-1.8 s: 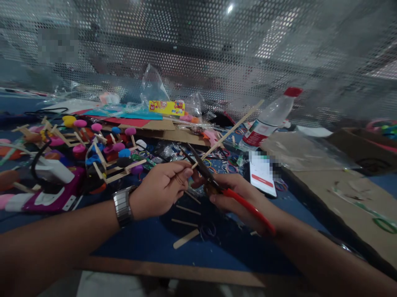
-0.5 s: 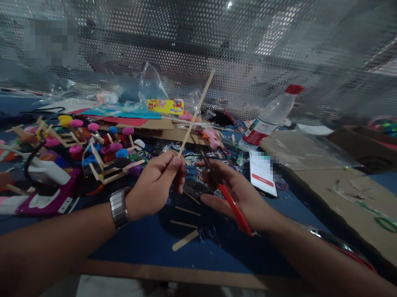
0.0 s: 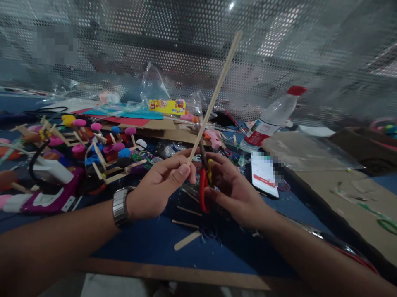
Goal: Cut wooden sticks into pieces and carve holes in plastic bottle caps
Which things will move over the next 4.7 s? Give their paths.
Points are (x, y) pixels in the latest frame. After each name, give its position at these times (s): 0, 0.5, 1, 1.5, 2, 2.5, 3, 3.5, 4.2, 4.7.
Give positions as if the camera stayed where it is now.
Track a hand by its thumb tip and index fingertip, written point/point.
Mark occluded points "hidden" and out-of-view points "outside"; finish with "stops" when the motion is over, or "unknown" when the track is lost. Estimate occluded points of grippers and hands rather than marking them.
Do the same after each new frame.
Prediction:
red and yellow handled scissors: (205, 172) (197, 177) (190, 168) (197, 174) (224, 183) (213, 186) (213, 189) (212, 188) (213, 190) (214, 193)
long thin wooden stick: (212, 102) (279, 144) (197, 100) (235, 115) (239, 102) (234, 126) (242, 136) (244, 135) (263, 152) (288, 164)
left hand: (190, 163)/(190, 184) (202, 183)/(203, 198) (186, 154)/(185, 171) (201, 171)/(199, 189) (184, 156)/(188, 173) (195, 161)/(190, 179) (196, 166)/(192, 180) (196, 166)/(197, 179) (191, 173)/(198, 184) (195, 179)/(202, 190)
right hand: (202, 188)/(201, 154) (199, 194)/(194, 165) (227, 169)/(221, 188) (204, 186)/(198, 162) (206, 191)/(206, 170) (197, 204)/(200, 180) (198, 199)/(197, 181) (198, 203)/(196, 181) (197, 206)/(195, 185) (199, 209)/(196, 182)

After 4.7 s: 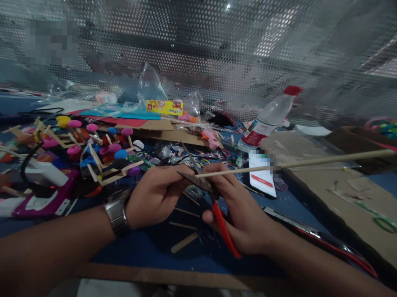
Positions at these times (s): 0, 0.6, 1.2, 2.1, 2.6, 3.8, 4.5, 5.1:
red and yellow handled scissors: (212, 195) (210, 195) (213, 201) (216, 196) (218, 186) (213, 193) (214, 193) (217, 191)
long thin wooden stick: (285, 165) (272, 158) (273, 167) (208, 158) (183, 155) stops
short wooden stick piece: hidden hidden hidden (197, 180) (192, 172) hidden hidden hidden
left hand: (192, 180)/(199, 191) (193, 180)/(199, 192) (195, 186)/(204, 198) (198, 181)/(205, 196) (192, 176)/(199, 185) (195, 175)/(198, 185) (193, 177)/(200, 184) (195, 172)/(185, 193)
right hand: (196, 211)/(193, 183) (201, 196)/(194, 183) (214, 206)/(198, 192) (210, 208)/(206, 206) (206, 192)/(200, 190) (205, 196)/(201, 186) (206, 196)/(200, 187) (214, 193)/(207, 189)

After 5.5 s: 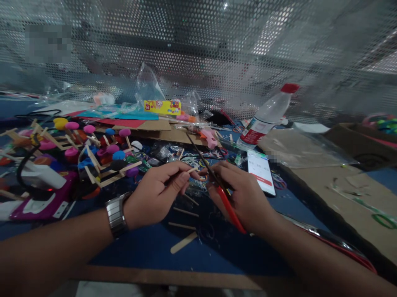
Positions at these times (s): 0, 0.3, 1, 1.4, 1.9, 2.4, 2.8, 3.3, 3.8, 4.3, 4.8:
red and yellow handled scissors: (217, 183) (212, 189) (213, 189) (212, 189) (216, 191) (222, 175) (218, 177) (221, 174) (220, 174) (224, 173) (223, 178)
long thin wooden stick: (181, 155) (181, 155) (181, 155) (181, 155) (181, 155) (181, 155) (181, 155) (181, 155) (179, 161) (204, 157) (209, 171)
short wooden stick piece: (192, 171) hidden hidden hidden hidden (197, 204) (191, 215) (187, 215) stops
left hand: (190, 172)/(195, 182) (190, 171)/(192, 182) (190, 173)/(195, 180) (189, 173)/(194, 183) (190, 173)/(195, 185) (193, 204)/(196, 208) (185, 215)/(193, 220) (177, 175)/(184, 172) (182, 179)/(175, 178) (183, 171)/(192, 170) (201, 206)/(193, 202)
right hand: (210, 184)/(205, 183) (205, 193)/(203, 186) (206, 190)/(200, 179) (207, 189)/(199, 182) (212, 188)/(207, 192) (209, 173)/(203, 172) (209, 175)/(202, 175) (209, 173)/(202, 171) (208, 173)/(202, 172) (206, 170)/(203, 167) (200, 179)/(205, 182)

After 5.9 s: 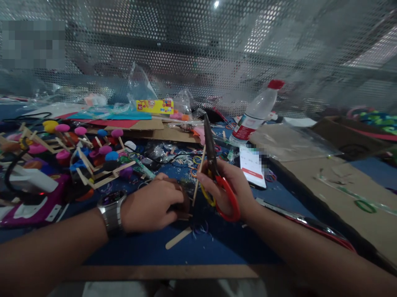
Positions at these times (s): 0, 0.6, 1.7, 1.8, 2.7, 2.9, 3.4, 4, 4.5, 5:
red and yellow handled scissors: (215, 174) (216, 175) (218, 177) (217, 176) (213, 184) (212, 185) (213, 188) (217, 185) (215, 188) (213, 185)
long thin wooden stick: (200, 174) (200, 173) (202, 171) (202, 171) (196, 179) (196, 180) (197, 183) (200, 181) (198, 184) (197, 181)
short wooden stick piece: (184, 214) (185, 212) (189, 187) (189, 184) (189, 187) (189, 187) (190, 190) (192, 189) (190, 191) (187, 193)
left hand: (182, 214)/(184, 219) (181, 207)/(187, 213) (189, 195)/(193, 190) (190, 192)/(193, 192) (186, 196)/(193, 197) (186, 196)/(194, 198) (181, 198)/(193, 203) (188, 201)/(195, 200) (185, 199)/(192, 203) (178, 202)/(189, 204)
right hand: (196, 175)/(200, 179) (196, 175)/(200, 178) (198, 175)/(201, 181) (197, 176)/(201, 182) (194, 185)/(194, 189) (193, 187)/(195, 190) (192, 191)/(196, 194) (195, 187)/(200, 193) (193, 191)/(197, 195) (192, 188)/(198, 193)

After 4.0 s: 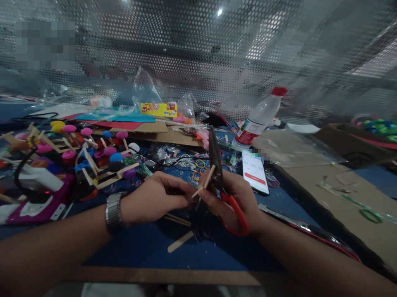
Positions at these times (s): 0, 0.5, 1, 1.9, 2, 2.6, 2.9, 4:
red and yellow handled scissors: (221, 189) (219, 191) (217, 188) (221, 178) (219, 179) (214, 181) (213, 183) (210, 189)
long thin wooden stick: (206, 184) (205, 187) (203, 184) (207, 175) (207, 175) (195, 162) (195, 164) (188, 162)
short wooden stick piece: (197, 192) (196, 193) (192, 195) (195, 193) (195, 193) (188, 182) stops
left hand: (191, 204)/(198, 203) (189, 202)/(195, 206) (181, 204)/(193, 207) (199, 205)/(197, 205) (202, 206)/(199, 205) (197, 189)/(189, 194) (197, 191)/(192, 200) (201, 193)/(190, 191)
right hand: (199, 190)/(203, 196) (197, 194)/(201, 198) (196, 191)/(202, 196) (201, 175)/(200, 176) (200, 177)/(200, 177) (192, 188)/(194, 176) (188, 192)/(195, 184) (188, 203)/(190, 175)

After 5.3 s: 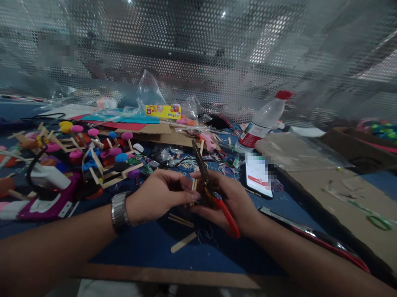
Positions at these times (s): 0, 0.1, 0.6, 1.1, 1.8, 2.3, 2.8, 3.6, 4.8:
red and yellow handled scissors: (211, 191) (209, 191) (206, 197) (206, 197) (207, 198) (206, 198) (219, 180) (226, 185) (221, 184)
long thin wooden stick: (198, 165) (197, 165) (196, 166) (196, 166) (196, 166) (195, 166) (198, 171) (213, 177) (217, 174)
left hand: (201, 197)/(190, 198) (200, 197)/(190, 196) (200, 199)/(193, 195) (200, 197)/(190, 193) (199, 198)/(191, 189) (198, 196)/(192, 189) (201, 201)/(195, 191) (206, 209)/(197, 202) (199, 189)/(195, 193)
right hand: (190, 211)/(192, 175) (190, 209)/(192, 175) (189, 208)/(189, 178) (189, 208)/(189, 177) (191, 205)/(189, 178) (190, 213)/(192, 176) (200, 180)/(205, 176) (201, 194)/(211, 176) (198, 196)/(209, 176)

